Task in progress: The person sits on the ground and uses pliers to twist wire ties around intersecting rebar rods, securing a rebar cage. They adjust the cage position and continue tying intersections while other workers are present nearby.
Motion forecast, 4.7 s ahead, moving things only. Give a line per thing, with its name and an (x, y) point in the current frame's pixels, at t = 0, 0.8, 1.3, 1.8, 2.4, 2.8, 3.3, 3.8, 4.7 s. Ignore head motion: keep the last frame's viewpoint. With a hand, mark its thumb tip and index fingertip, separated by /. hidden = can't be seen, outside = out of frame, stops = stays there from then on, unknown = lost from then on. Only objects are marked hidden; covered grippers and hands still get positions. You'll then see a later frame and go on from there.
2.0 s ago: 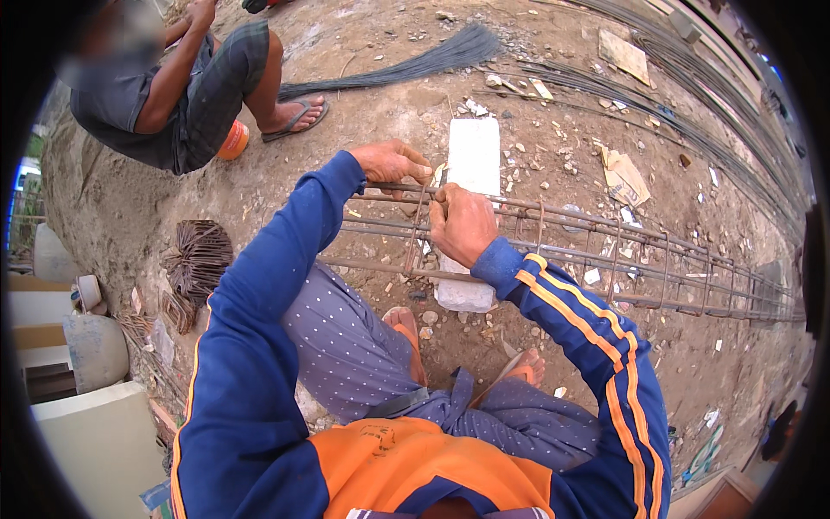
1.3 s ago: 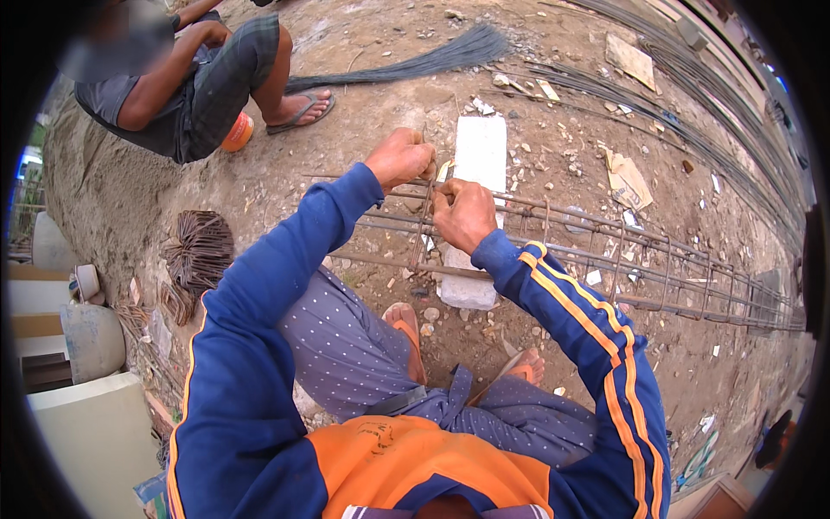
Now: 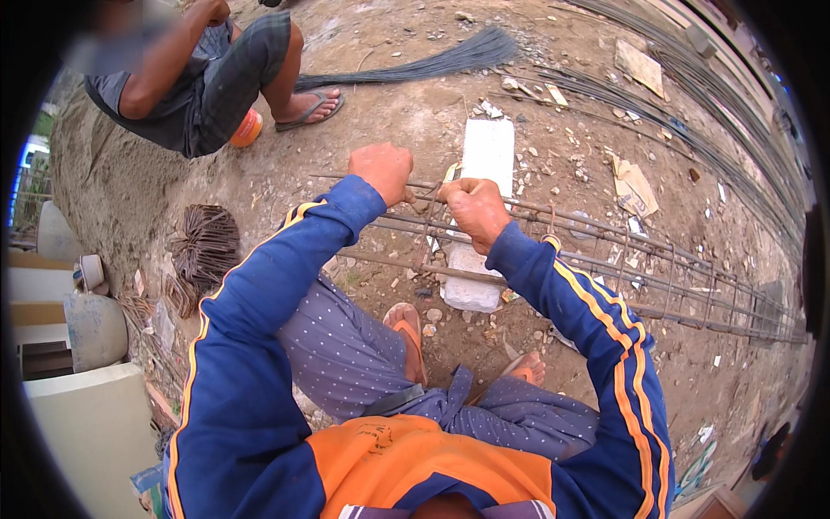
pliers with black and orange handles: (565, 340) (565, 340) (565, 340) (565, 340) (565, 340) (565, 340) (566, 336) (574, 346) (576, 217)
long rebar cage: (586, 263) (593, 265) (595, 262) (597, 267) (607, 267) (639, 276) (592, 261) (595, 259) (590, 264)
thin wire tie: (427, 195) (443, 187) (436, 182) (439, 172) (443, 178) (440, 172) (437, 165) (442, 165) (461, 166)
left hand: (411, 196)/(393, 180) (446, 180)/(448, 162) (439, 162)/(432, 140) (435, 191)/(444, 166) (439, 184)/(436, 176) (428, 170)/(425, 174) (421, 191)/(437, 172) (434, 190)/(443, 176) (448, 202)/(457, 186)
right hand: (444, 192)/(438, 200) (449, 197)/(441, 200) (438, 196)/(434, 198) (452, 188)/(454, 180) (449, 183)/(452, 158) (471, 204)/(474, 169) (567, 350)/(576, 323) (575, 354)/(581, 334) (630, 236)/(622, 216)

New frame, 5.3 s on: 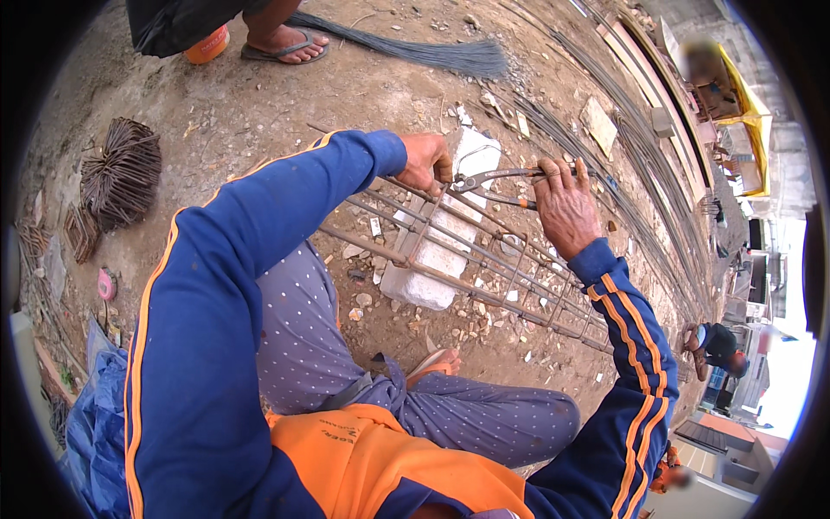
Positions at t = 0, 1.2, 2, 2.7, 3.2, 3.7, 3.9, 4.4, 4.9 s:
pliers with black and orange handles: (508, 187) (496, 239) (520, 184) (522, 153) (534, 164) (539, 183) (533, 181) (534, 149) (495, 153)
long rebar cage: (538, 272) (514, 277) (534, 280) stops
thin wire tie: (455, 169) (447, 186) hidden hidden hidden hidden hidden hidden (445, 182)
left hand: (438, 199)/(442, 186) (436, 199)/(451, 188) (512, 211)/(510, 191) (532, 195)/(511, 169) (521, 188)/(508, 175) (508, 190)/(503, 180) (508, 190)/(506, 181) (521, 183)/(500, 170) (475, 190)/(469, 171)
right hand: (543, 194)/(543, 183) (492, 239)/(485, 267) (553, 186)/(566, 183) (556, 159)/(560, 142) (538, 124)/(533, 134) (556, 172)/(539, 158) (553, 179)/(538, 157) (563, 98)/(568, 91) (530, 133)/(532, 120)

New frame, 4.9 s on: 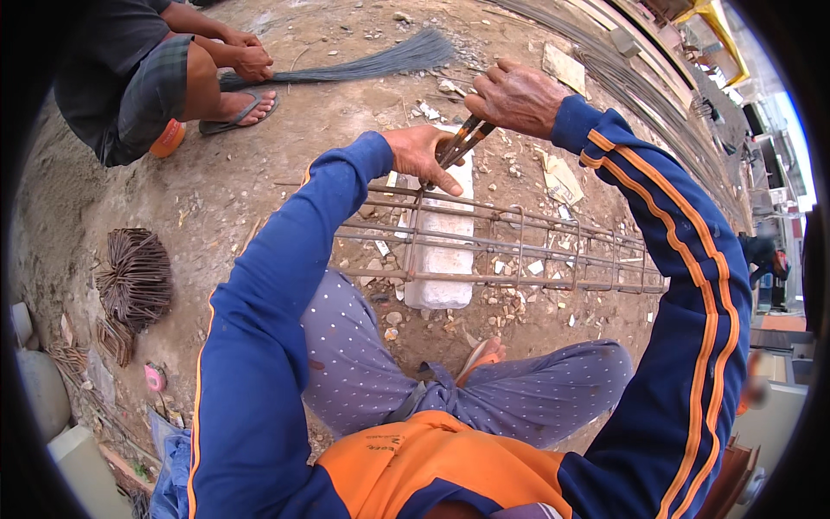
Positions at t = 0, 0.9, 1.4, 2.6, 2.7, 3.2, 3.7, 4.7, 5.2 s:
pliers with black and orange handles: (462, 141) (476, 199) (477, 216) (471, 232) (470, 227) (508, 172) (509, 149) (495, 139) (471, 164)
left hand: (454, 187)/(444, 169) (420, 197)/(433, 196) (422, 198)/(435, 196) (420, 199)/(433, 193) (413, 201)/(425, 189) (503, 203)/(499, 187) (521, 185)/(511, 165) (510, 166)/(492, 139) (522, 188)/(508, 175)
right hand: (486, 111)/(482, 97) (522, 231)/(544, 232) (507, 255)/(529, 260) (487, 273)/(508, 282) (490, 268)/(505, 277) (530, 188)/(525, 164) (521, 163)/(523, 136) (521, 127)/(512, 109) (521, 140)/(510, 126)

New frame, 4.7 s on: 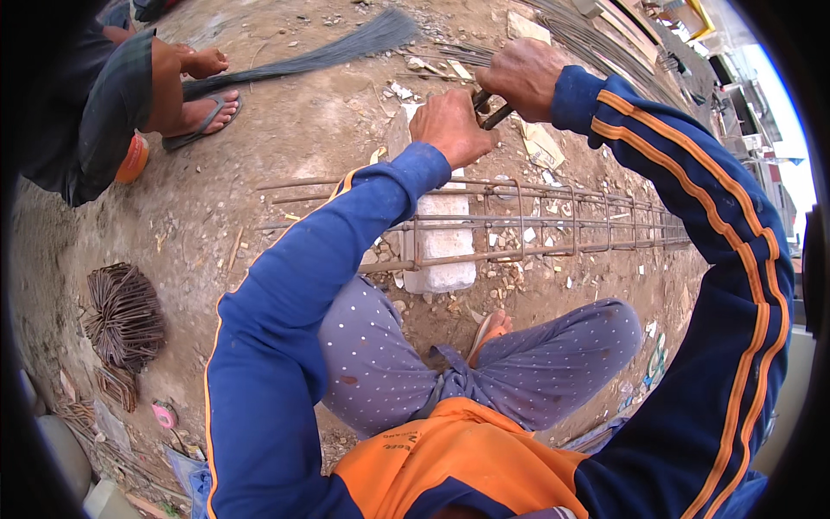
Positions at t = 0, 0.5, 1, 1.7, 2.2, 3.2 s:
pliers with black and orange handles: (485, 113) (466, 142) (481, 130) (479, 110) (465, 131) (470, 145)
left hand: (504, 139)/(481, 113) (523, 163)/(504, 149) (513, 162)/(500, 137) (497, 135)/(483, 122) (497, 145)/(488, 132) (500, 167)/(477, 151)
right hand: (511, 99)/(500, 81) (516, 113)/(502, 99) (516, 128)/(504, 107) (506, 108)/(503, 90) (490, 102)/(497, 92) (503, 151)/(513, 132)

